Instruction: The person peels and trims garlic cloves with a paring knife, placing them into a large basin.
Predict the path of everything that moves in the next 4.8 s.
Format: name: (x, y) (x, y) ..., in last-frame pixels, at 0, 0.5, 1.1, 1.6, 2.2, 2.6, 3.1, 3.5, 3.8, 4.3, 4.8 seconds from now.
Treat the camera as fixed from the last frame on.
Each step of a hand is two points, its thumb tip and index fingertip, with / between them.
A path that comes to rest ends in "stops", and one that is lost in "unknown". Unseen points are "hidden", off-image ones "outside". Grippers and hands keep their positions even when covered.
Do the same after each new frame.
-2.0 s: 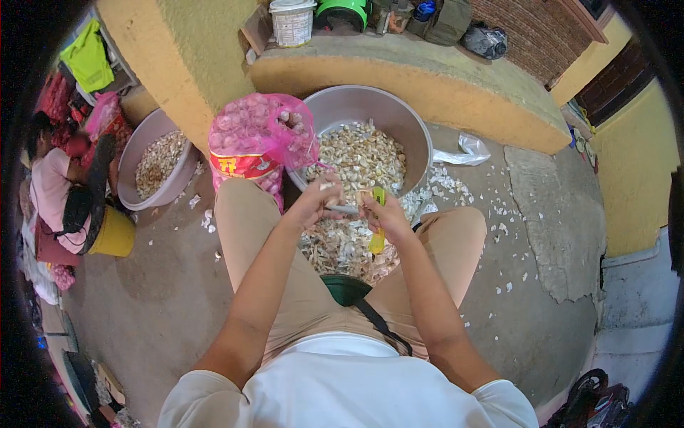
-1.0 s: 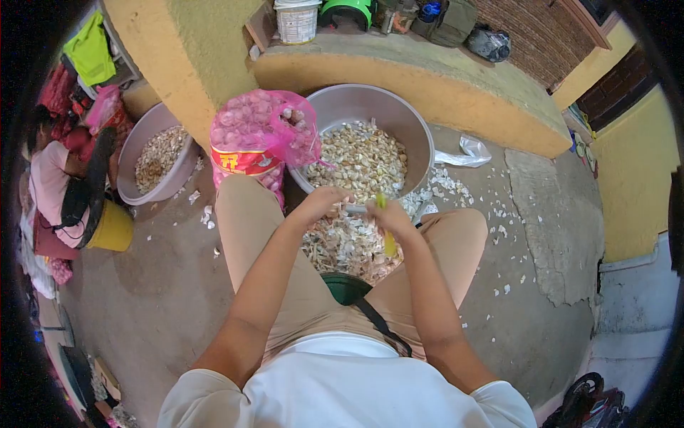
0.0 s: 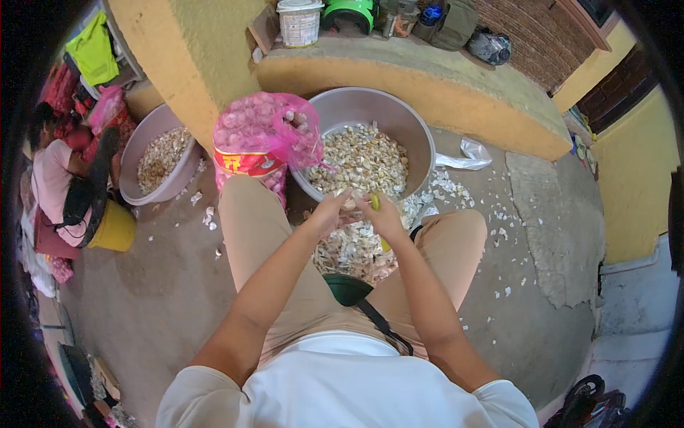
garlic bulb: (351, 203) (356, 205) (355, 203) (354, 207) (355, 204) (331, 193) (350, 204) (354, 208) (357, 204) (347, 207) (354, 208)
left hand: (348, 188)/(351, 193) (354, 192)/(358, 199) (355, 192)/(357, 196) (356, 195)/(365, 201) (346, 186)/(358, 196) (328, 179)/(341, 182) (363, 200)/(359, 206) (360, 198)/(370, 204) (359, 192)/(371, 203) (357, 194)/(357, 212) (360, 196)/(366, 211)
right hand: (359, 205)/(367, 197) (357, 205)/(367, 198) (354, 209)/(364, 197) (357, 212)/(357, 197) (362, 215)/(361, 189) (366, 211)/(363, 187) (361, 207)/(361, 194) (363, 204)/(357, 196) (371, 201)/(360, 195) (373, 190)/(380, 186) (356, 206)/(356, 202)

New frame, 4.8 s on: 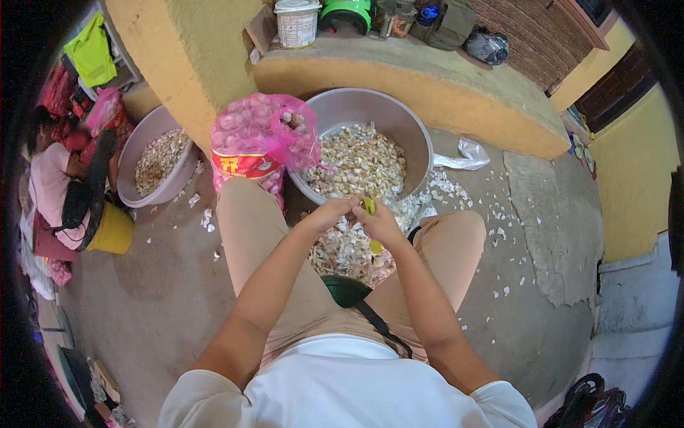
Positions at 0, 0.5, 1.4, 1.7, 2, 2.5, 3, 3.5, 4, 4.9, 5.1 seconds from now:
yellow-green paring knife: (372, 221) (373, 223) (368, 217) (370, 217) (379, 219) (391, 204) (372, 222) (370, 223) (367, 223) (378, 217) (380, 218)
left hand: (358, 198)/(364, 213) (356, 196)/(365, 208) (354, 199)/(360, 215) (358, 206)/(361, 219) (357, 209)/(362, 217) (352, 201)/(361, 214) (352, 198)/(362, 207) (349, 194)/(357, 210) (347, 194)/(351, 208) (348, 189)/(352, 195) (351, 193)/(354, 197)
right hand: (354, 208)/(354, 204) (361, 205)/(362, 202) (352, 214)/(354, 200) (355, 217)/(355, 207) (370, 224)/(375, 223) (381, 183)/(387, 178) (354, 208)/(357, 207) (353, 203)/(359, 210) (358, 201)/(357, 213) (366, 206)/(375, 201) (362, 202)/(369, 195)

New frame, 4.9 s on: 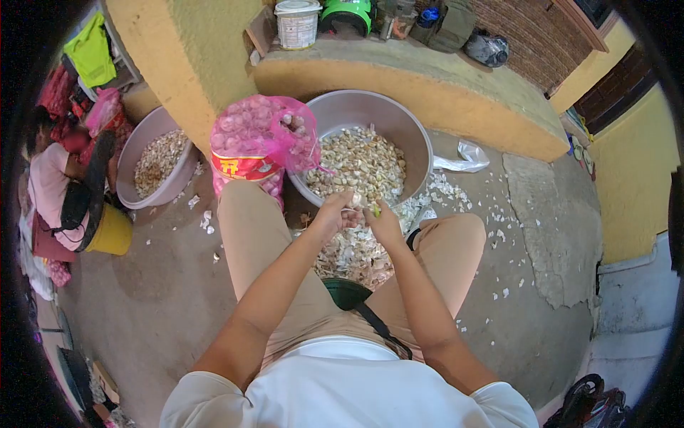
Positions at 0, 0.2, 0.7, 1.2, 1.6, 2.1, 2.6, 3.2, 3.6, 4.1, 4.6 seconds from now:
yellow-green paring knife: (378, 219) (381, 221) (375, 220) (383, 218) (385, 221) (388, 224) (373, 217) (372, 219) (378, 225) (380, 225) (378, 238)
garlic bulb: (356, 201) (357, 203) (358, 210) (361, 208) (359, 205) (346, 205) (354, 212) (354, 214) (351, 214) (353, 207) (342, 207)
left hand: (349, 192)/(353, 198) (352, 196)/(355, 200) (355, 199)/(358, 204) (355, 200)/(359, 205) (350, 195)/(353, 198) (346, 195)/(347, 196) (353, 202)/(360, 208) (354, 204)/(361, 213) (355, 203)/(361, 210) (351, 197)/(355, 203) (347, 196)/(349, 199)
right hand: (367, 209)/(375, 203) (362, 205)/(370, 198) (360, 208)/(364, 197) (372, 201)/(368, 199) (375, 197)/(372, 198) (372, 207)/(372, 206) (355, 211)/(360, 202) (358, 212)/(358, 205) (361, 208)/(359, 204) (374, 198)/(374, 202) (360, 235)/(368, 237)

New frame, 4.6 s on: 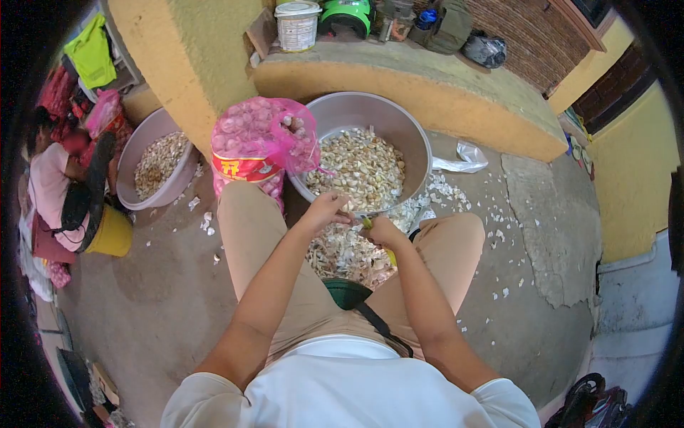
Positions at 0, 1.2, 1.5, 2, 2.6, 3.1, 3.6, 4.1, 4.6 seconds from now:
yellow-green paring knife: (378, 238) (389, 199) (378, 215) (372, 216) (374, 223) stops
left hand: (347, 196)/(349, 200) (349, 199)/(351, 202) (343, 193)/(346, 195) (352, 198)/(348, 205) (356, 204)/(344, 207) (351, 193)/(345, 208) (349, 192)/(353, 213) (362, 209)/(354, 190) (360, 209)/(355, 194)
right hand: (360, 235)/(368, 237) (379, 177)/(378, 176) (358, 194)/(362, 204) (352, 205)/(358, 210) (355, 212)/(358, 215) (355, 200)/(354, 208) (358, 200)/(355, 207) (362, 196)/(362, 204) (360, 197)/(361, 202)

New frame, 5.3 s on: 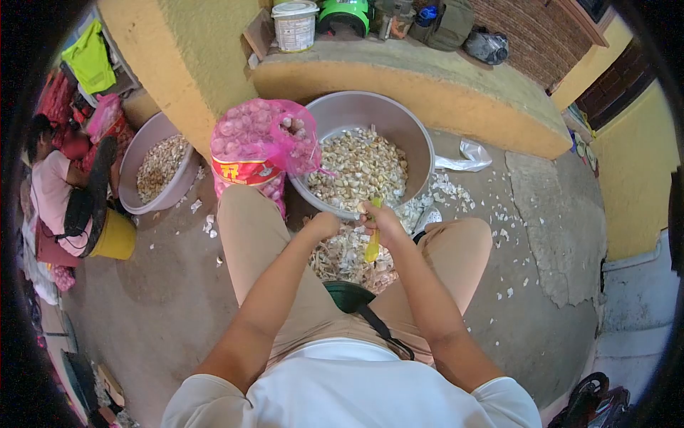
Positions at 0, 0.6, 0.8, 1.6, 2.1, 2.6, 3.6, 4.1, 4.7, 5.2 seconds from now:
yellow-green paring knife: (374, 228) (372, 229) (374, 230) (373, 227) (380, 225) (378, 223) (367, 222) (366, 222) (363, 227) (383, 216)
left hand: (343, 223)/(336, 229) (362, 217)/(355, 197) (361, 216)/(354, 203) (362, 204)/(363, 198) (360, 206)/(364, 211) (347, 193)/(350, 197) (348, 192)/(361, 201) (348, 193)/(361, 205) (354, 196)/(365, 205) (348, 191)/(349, 208)
right hand: (364, 203)/(364, 207) (361, 206)/(361, 210) (361, 209)/(361, 213) (362, 204)/(357, 195) (364, 203)/(361, 201) (364, 220)/(372, 211) (356, 200)/(350, 200) (365, 196)/(354, 201) (374, 191)/(364, 202) (377, 183)/(375, 192)

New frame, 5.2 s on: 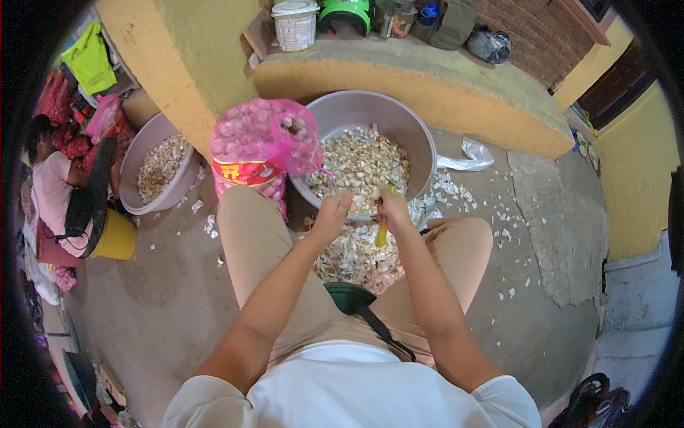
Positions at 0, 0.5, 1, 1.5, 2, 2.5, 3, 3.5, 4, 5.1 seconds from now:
yellow-green paring knife: (385, 217) (367, 226) (368, 229) (367, 229) (367, 230) (386, 218) (404, 206) (417, 189) (388, 182) (387, 184)
left hand: (350, 193)/(350, 209) (350, 196)/(346, 202) (352, 201)/(346, 208) (342, 188)/(349, 203) (344, 191)/(345, 204) (328, 228)/(326, 227) (357, 221)/(349, 222) (313, 160)/(310, 159) (292, 126)/(289, 127) (315, 140)/(309, 128)
right hand: (379, 183)/(377, 192) (355, 200)/(352, 207) (354, 203)/(352, 212) (359, 200)/(357, 204) (352, 210)/(353, 210) (366, 248)/(373, 242) (383, 184)/(384, 182) (397, 175)/(402, 172) (387, 183)/(387, 184) (387, 186)/(387, 185)

